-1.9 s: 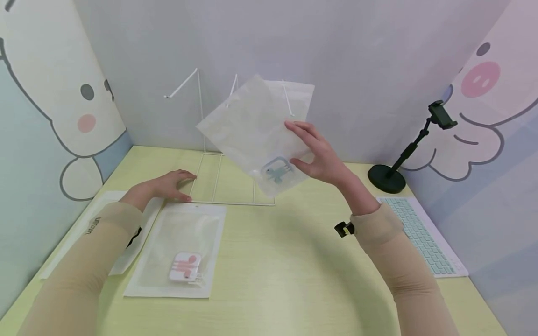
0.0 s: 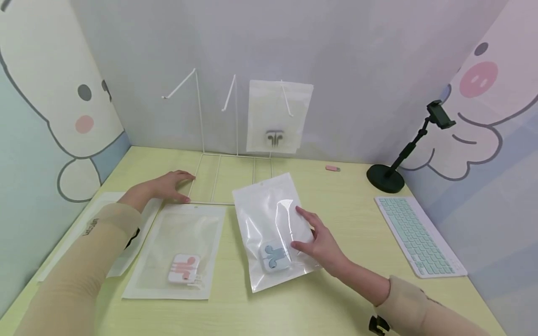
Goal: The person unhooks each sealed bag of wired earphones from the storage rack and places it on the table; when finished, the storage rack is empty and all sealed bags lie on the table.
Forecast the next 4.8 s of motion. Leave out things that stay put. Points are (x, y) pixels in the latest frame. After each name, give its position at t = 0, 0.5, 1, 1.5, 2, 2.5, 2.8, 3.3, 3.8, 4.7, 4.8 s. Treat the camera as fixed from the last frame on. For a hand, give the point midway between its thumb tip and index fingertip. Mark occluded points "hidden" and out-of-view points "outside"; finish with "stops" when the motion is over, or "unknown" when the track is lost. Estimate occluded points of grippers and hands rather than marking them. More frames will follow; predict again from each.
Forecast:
glossy bag with blue earphones: (274, 231) (263, 246) (262, 249) (260, 252) stops
right hand: (294, 230) (279, 243) unknown

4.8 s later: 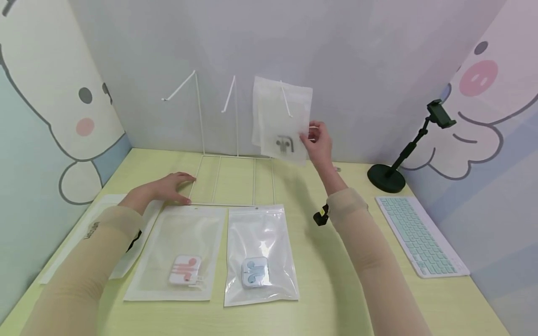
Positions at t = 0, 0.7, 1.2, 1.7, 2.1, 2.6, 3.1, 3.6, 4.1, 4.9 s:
frosted bag with black earphones: (285, 122) (294, 125) (295, 128) (303, 128) (305, 129) (307, 133) (311, 141) (318, 149) (325, 154) (344, 160)
right hand: (305, 127) (318, 131) (321, 132) (326, 133) (329, 133) (334, 134) (339, 138) (349, 151) (360, 158) (381, 167)

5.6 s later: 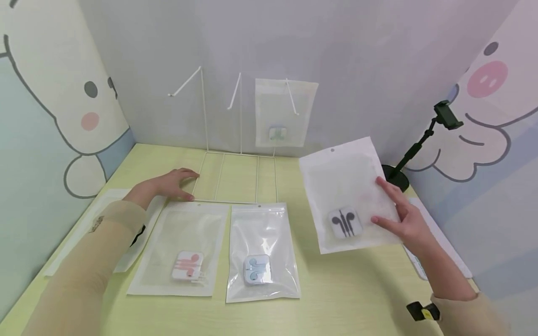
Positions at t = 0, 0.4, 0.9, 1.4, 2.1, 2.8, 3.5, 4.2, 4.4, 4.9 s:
frosted bag with black earphones: (350, 196) (340, 223) (336, 239) (332, 250) (332, 255) stops
right hand: (378, 200) (365, 222) (356, 236) (355, 254) (354, 267) (352, 215) (333, 149) (313, 130) (310, 125) (305, 123)

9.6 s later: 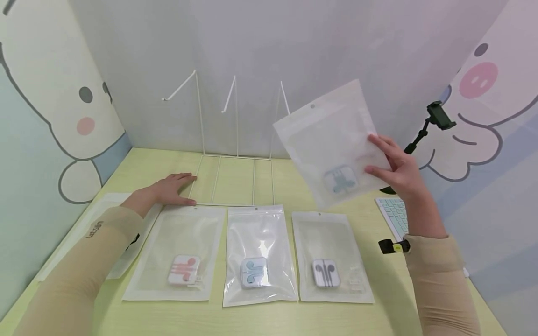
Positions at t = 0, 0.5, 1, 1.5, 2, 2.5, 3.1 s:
frosted bag with light blue earphones: (336, 145) (352, 143) (336, 152) (321, 159) (308, 168) (308, 176) (306, 184)
right hand: (373, 155) (387, 152) (366, 158) (345, 162) (329, 170) (326, 181) (325, 191)

